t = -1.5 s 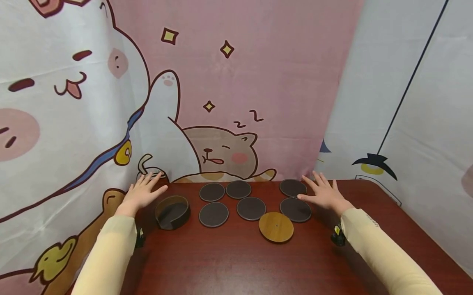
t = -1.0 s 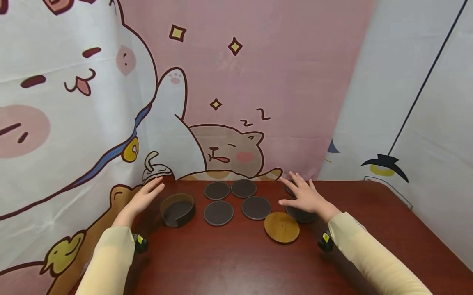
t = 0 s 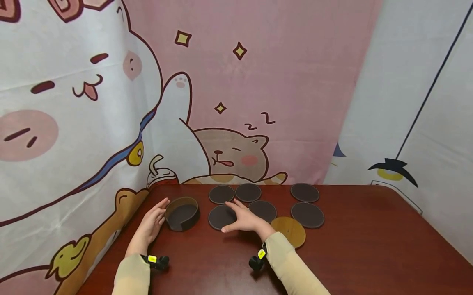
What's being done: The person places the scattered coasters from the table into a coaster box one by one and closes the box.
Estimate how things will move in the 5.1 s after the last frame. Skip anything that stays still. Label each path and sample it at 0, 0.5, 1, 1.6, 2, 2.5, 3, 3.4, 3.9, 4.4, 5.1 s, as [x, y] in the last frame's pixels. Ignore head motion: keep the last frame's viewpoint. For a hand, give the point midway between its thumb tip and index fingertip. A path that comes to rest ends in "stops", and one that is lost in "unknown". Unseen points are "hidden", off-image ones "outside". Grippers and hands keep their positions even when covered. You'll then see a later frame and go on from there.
dark round coaster: [222, 217] [222, 217] [223, 217] [222, 218] [222, 217] [225, 205] [224, 193] [221, 193] [206, 199] [195, 204] [186, 208]
right hand: [229, 216] [227, 222] [227, 221] [227, 222] [227, 219] [229, 208] [230, 196] [227, 196] [211, 201] [199, 205] [190, 208]

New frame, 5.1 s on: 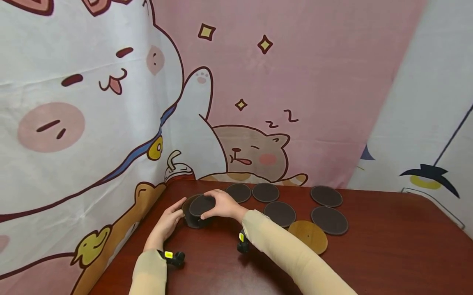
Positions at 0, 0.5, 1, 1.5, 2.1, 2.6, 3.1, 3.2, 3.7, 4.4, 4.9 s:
right hand: [207, 205] [204, 208] [207, 204] [230, 192] [239, 194] [240, 195] unknown

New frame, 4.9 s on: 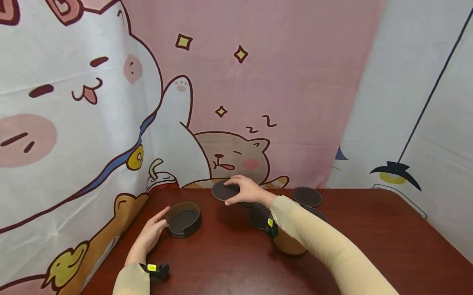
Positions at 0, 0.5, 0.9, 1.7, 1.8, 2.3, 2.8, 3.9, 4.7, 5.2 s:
dark round coaster: [225, 191] [216, 189] [204, 191] [189, 204] [188, 205] [185, 213] [182, 217] [183, 221] stops
right hand: [229, 195] [220, 192] [208, 195] [193, 207] [192, 208] [189, 215] [188, 220] [212, 200] [252, 195] [252, 199]

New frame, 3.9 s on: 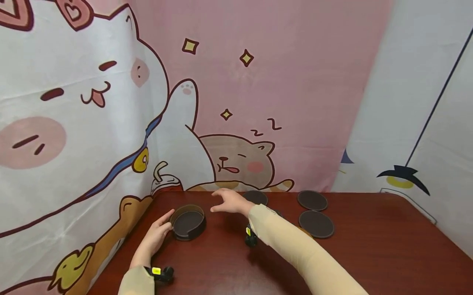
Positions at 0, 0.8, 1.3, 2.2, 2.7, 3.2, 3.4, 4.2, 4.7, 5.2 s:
dark round coaster: [256, 198] [256, 198] [253, 199] [252, 196] [250, 190] [248, 192] [246, 193] [225, 198] [207, 209] [199, 215]
right hand: [217, 203] [256, 198] [257, 202] [255, 199] [254, 194] [252, 196] [250, 197] [229, 202] [211, 212] [203, 217]

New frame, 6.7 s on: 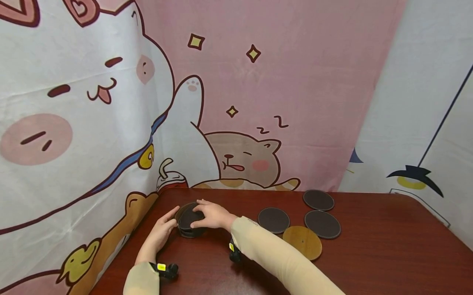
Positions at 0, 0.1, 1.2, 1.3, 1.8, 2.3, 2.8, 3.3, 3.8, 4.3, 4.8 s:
dark round coaster: [273, 220] [273, 220] [273, 220] [273, 220] [279, 221] [279, 220] [279, 216] [280, 208] [281, 210] [276, 209] [265, 208]
right hand: [197, 219] [197, 219] [266, 215] [270, 217] [275, 222] [274, 222] [272, 219] [276, 212] [276, 212] [270, 212] [261, 210]

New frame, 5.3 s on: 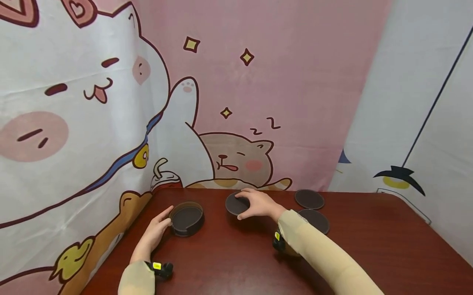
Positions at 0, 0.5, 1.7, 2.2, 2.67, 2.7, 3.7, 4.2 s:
dark round coaster: [239, 204] [222, 206] [192, 214] [187, 214] stops
right hand: [241, 208] [225, 210] [198, 217] [194, 215] [195, 215] [196, 215] [293, 210] [319, 215]

